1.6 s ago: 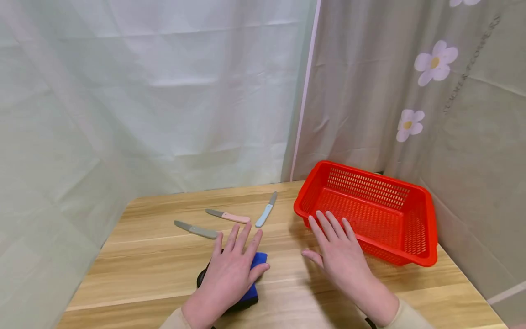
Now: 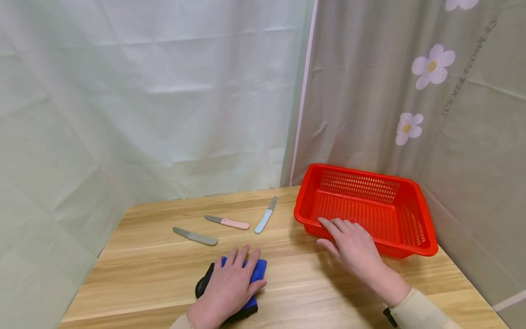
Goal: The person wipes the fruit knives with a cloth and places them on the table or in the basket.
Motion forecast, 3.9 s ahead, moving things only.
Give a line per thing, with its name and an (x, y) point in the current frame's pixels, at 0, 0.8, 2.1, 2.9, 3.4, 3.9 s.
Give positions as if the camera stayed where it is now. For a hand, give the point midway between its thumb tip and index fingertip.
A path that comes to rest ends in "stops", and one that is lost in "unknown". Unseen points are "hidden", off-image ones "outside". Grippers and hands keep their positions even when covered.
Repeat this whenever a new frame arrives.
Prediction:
red plastic basket: (365, 210) (356, 199) (352, 194) stops
blue cloth with black edge: (244, 285) (244, 287) (243, 287) (242, 289) (240, 276) (237, 265)
left hand: (255, 267) (257, 274) (254, 279) (252, 278) (249, 266) (244, 254)
right hand: (310, 231) (317, 229) (327, 226) (328, 226) (318, 224) (299, 224)

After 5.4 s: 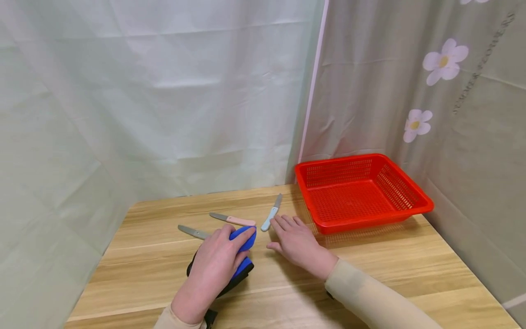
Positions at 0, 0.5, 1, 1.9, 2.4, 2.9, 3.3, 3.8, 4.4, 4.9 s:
fruit knife with light blue handle: (273, 212) (273, 212) (274, 213) (280, 226) (284, 233) (290, 239) stops
right hand: (260, 233) (256, 234) (257, 238) (268, 254) (278, 261) (286, 268) (285, 255) (284, 253) (284, 250) (294, 245)

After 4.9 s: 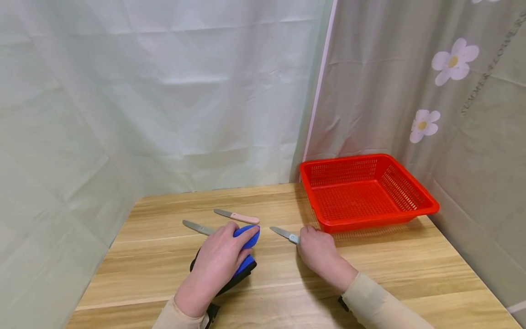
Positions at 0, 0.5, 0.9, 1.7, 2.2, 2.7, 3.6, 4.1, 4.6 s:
blue cloth with black edge: (241, 253) (245, 250) (252, 242) (264, 242) (266, 244) (266, 246) (257, 242) (250, 240) (244, 237)
fruit knife with light blue handle: (293, 238) (294, 233) (293, 225) (292, 222) (292, 224) (292, 225) (293, 224) stops
left hand: (246, 240) (250, 236) (256, 228) (268, 229) (271, 233) (273, 235) (262, 230) (255, 226) (247, 222)
right hand: (297, 243) (294, 237) (291, 230) (290, 227) (289, 229) (289, 231) (291, 230) stops

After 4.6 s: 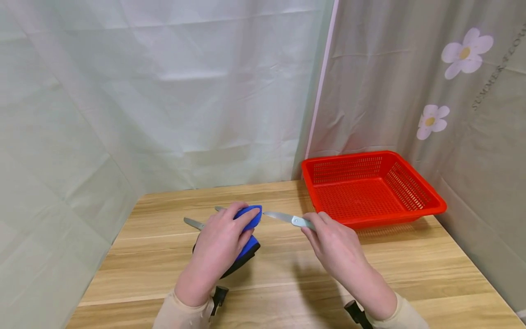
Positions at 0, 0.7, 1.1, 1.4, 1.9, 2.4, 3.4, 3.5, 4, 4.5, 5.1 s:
blue cloth with black edge: (243, 237) (263, 244) (268, 248) (267, 249) (262, 246) (256, 243) (248, 238) stops
left hand: (247, 221) (269, 232) (274, 236) (273, 236) (268, 234) (262, 229) (252, 223) stops

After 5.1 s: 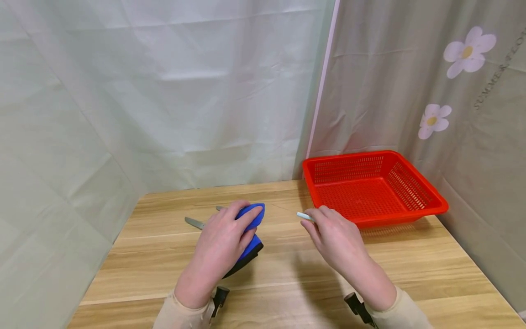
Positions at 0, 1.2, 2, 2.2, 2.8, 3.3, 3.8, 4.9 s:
blue cloth with black edge: (246, 236) (261, 242) (269, 248) (269, 249) (265, 248) (259, 244) (253, 241) (247, 237)
fruit knife with light blue handle: (302, 215) (296, 221) stops
left hand: (250, 220) (266, 228) (274, 236) (275, 236) (271, 234) (265, 229) (257, 224) (252, 221)

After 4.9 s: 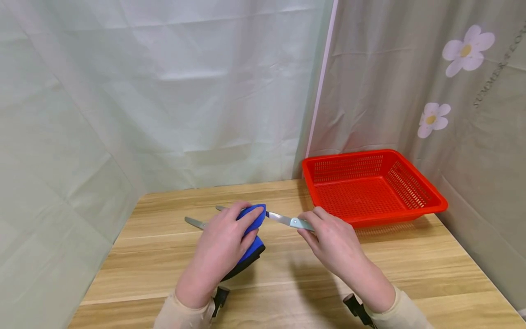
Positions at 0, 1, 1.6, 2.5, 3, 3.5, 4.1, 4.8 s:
blue cloth with black edge: (247, 237) (269, 249) (265, 248) (257, 243) (252, 240) (249, 239) (246, 237) (245, 244)
fruit knife with light blue handle: (294, 222) (294, 225) (294, 224) (294, 224) (294, 223) (295, 223) (299, 222) (316, 210)
left hand: (252, 220) (275, 236) (271, 233) (262, 226) (257, 224) (254, 222) (249, 220) (249, 227)
right hand: (290, 228) (289, 231) (289, 231) (289, 230) (289, 229) (290, 230) (293, 228) (311, 215)

